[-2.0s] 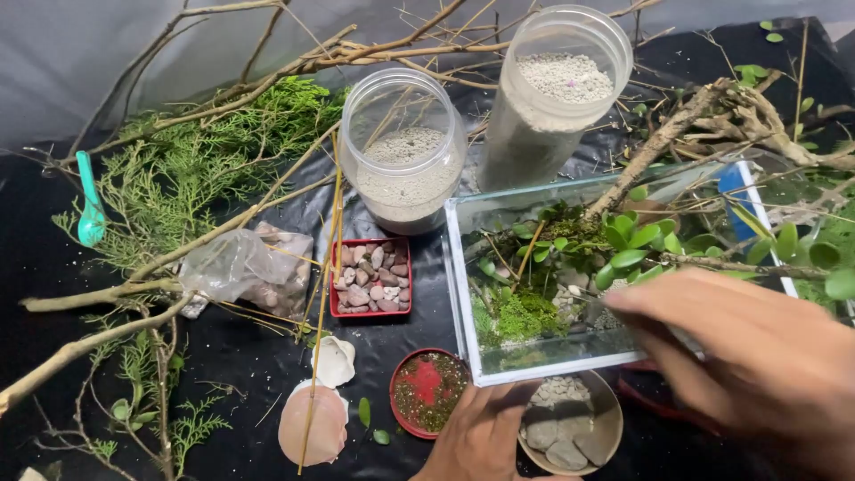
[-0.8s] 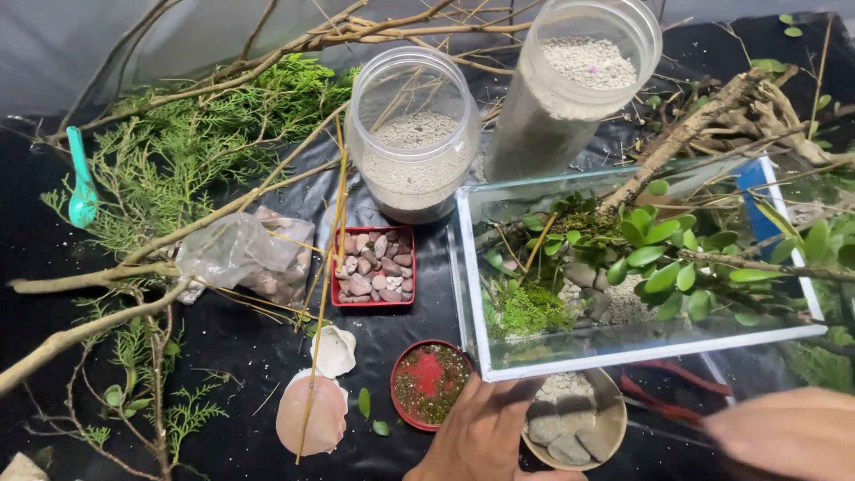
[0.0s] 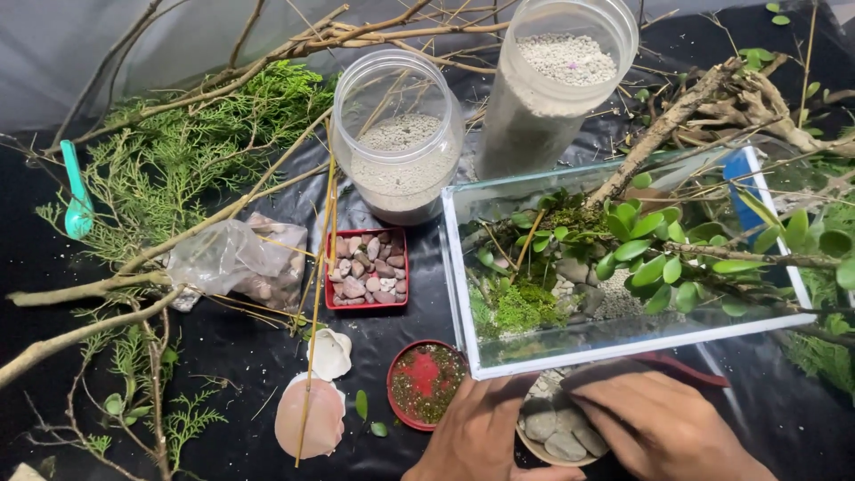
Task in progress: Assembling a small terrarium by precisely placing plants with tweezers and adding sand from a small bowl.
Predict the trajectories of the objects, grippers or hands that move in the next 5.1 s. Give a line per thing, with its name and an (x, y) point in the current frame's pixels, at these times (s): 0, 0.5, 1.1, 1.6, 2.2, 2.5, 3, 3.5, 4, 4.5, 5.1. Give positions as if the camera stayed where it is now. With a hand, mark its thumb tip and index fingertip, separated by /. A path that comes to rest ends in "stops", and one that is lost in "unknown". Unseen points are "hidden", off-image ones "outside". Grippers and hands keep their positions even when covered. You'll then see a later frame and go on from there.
metal tweezers: hidden hidden (616, 409) hidden hidden hidden (561, 393) (583, 397) (608, 401) (567, 272) (559, 259)
right hand: (587, 410)/(579, 391) (592, 404)/(585, 384) (683, 429)/(649, 404) (577, 301)/(563, 269) (567, 272)/(550, 251) (652, 338)/(623, 293) (592, 412)/(580, 391) (569, 395)/(574, 384) (657, 405)/(639, 389) (596, 302)/(585, 275) (583, 287)/(576, 261)

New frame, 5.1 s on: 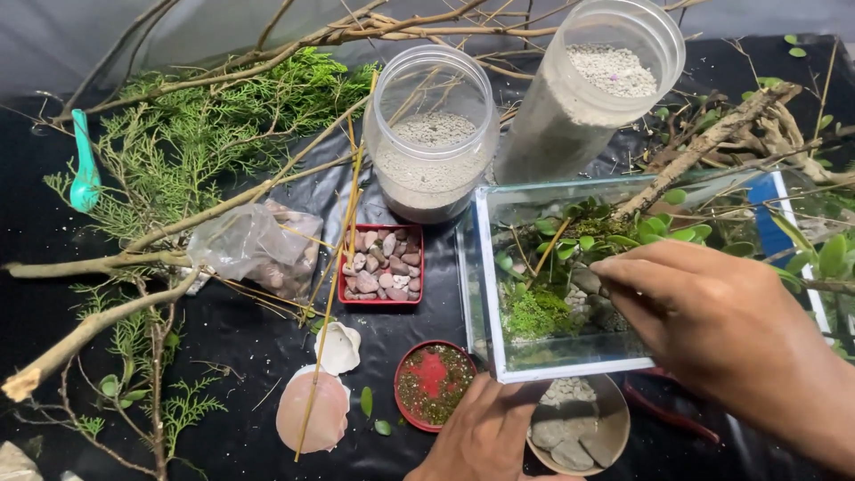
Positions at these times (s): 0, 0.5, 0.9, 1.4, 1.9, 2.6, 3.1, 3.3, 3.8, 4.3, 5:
right hand: (608, 299)/(602, 273) (663, 292)/(582, 269) (636, 281)/(610, 288) (623, 290)/(604, 289) (618, 277)/(571, 271) (633, 287)/(597, 281) (631, 287)/(586, 270) (630, 285)/(586, 270) (618, 278)/(601, 280) (636, 278)/(589, 273) (621, 265)/(577, 258)

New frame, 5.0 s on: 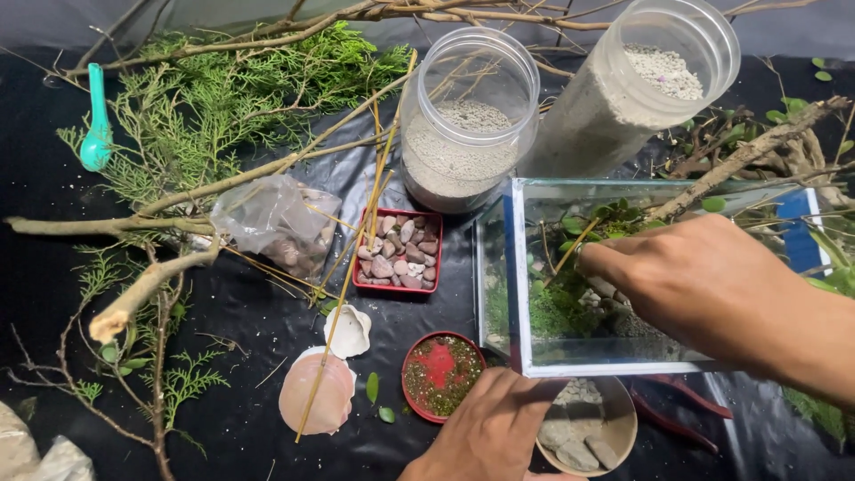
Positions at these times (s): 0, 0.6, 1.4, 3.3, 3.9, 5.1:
metal tweezers: hidden hidden hidden (645, 428) (596, 398) (603, 393)
left hand: (590, 468)/(564, 377) (594, 480)/(563, 379) (577, 456)/(565, 379) outside/(562, 377) stops
right hand: (646, 269)/(601, 258) (632, 280)/(596, 269) (630, 278)/(604, 275) (695, 476)/(691, 459) (618, 413)/(616, 406) (626, 412)/(625, 399)

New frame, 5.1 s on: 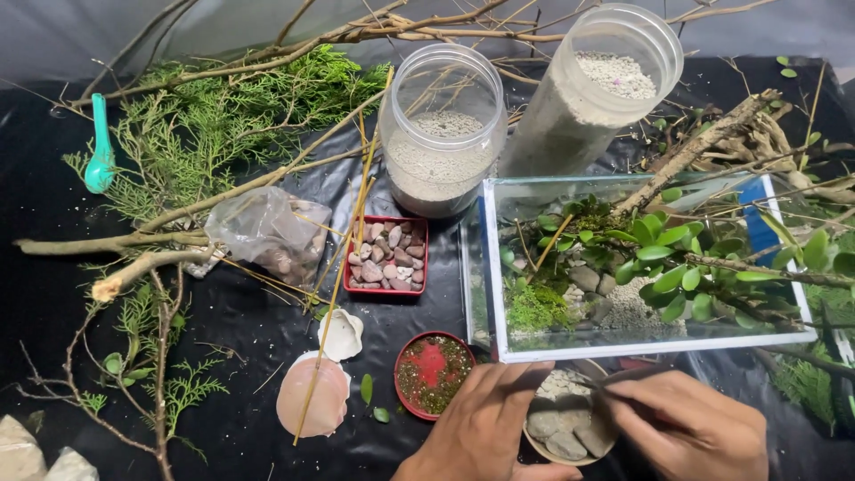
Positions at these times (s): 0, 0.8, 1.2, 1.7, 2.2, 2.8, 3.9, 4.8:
metal tweezers: (585, 379) (582, 377) (660, 394) (690, 314) hidden hidden (579, 407) (556, 391)
right hand: (607, 396)/(605, 384) (608, 396)/(607, 385) (738, 460)/(714, 401) (758, 331)/(756, 283) (595, 285)/(574, 276) (597, 285)/(577, 285) (612, 425)/(606, 419) (584, 404)/(582, 389)

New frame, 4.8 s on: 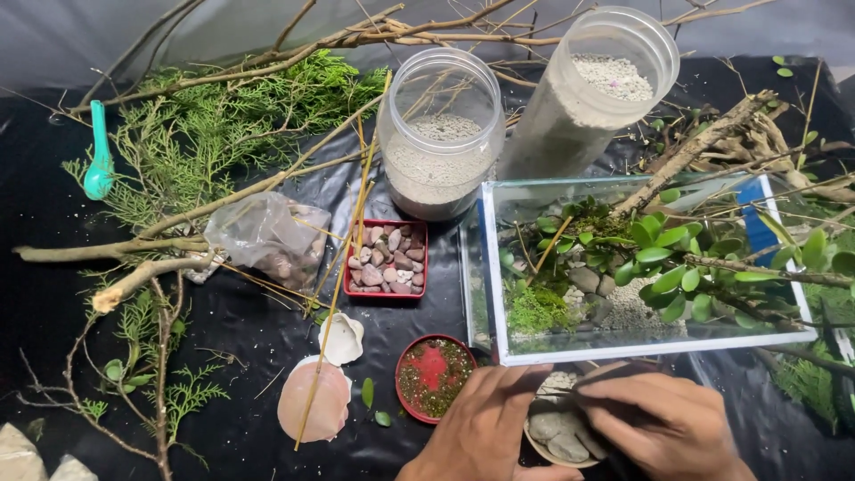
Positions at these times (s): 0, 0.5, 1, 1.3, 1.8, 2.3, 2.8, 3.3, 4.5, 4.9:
metal tweezers: (558, 391) (644, 411) (576, 275) (598, 284) (638, 299) (682, 316) (594, 397) (582, 386) (615, 291) (578, 270)
right hand: (587, 404)/(585, 389) (712, 445)/(672, 426) (612, 294)/(593, 286) (606, 276)/(605, 288) (614, 296)/(584, 286) (716, 400)/(690, 348) (619, 413)/(615, 408) (604, 403)/(604, 396) (651, 320)/(643, 306) (606, 285)/(614, 292)

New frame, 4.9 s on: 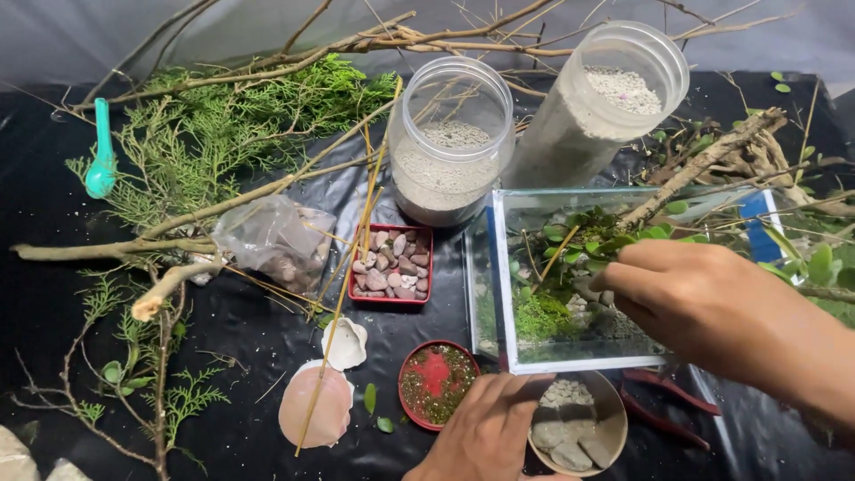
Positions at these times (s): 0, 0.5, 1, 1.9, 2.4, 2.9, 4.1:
left hand: (582, 474)/(554, 379) (583, 474)/(551, 375) (579, 475)/(549, 377) outside/(549, 375) (578, 479)/(550, 376) (581, 480)/(556, 373) (590, 424)/(604, 403)
right hand: (616, 294)/(624, 301) (625, 299)/(591, 302) (627, 302)/(580, 295) (624, 300)/(589, 298) (635, 302)/(587, 292) unknown

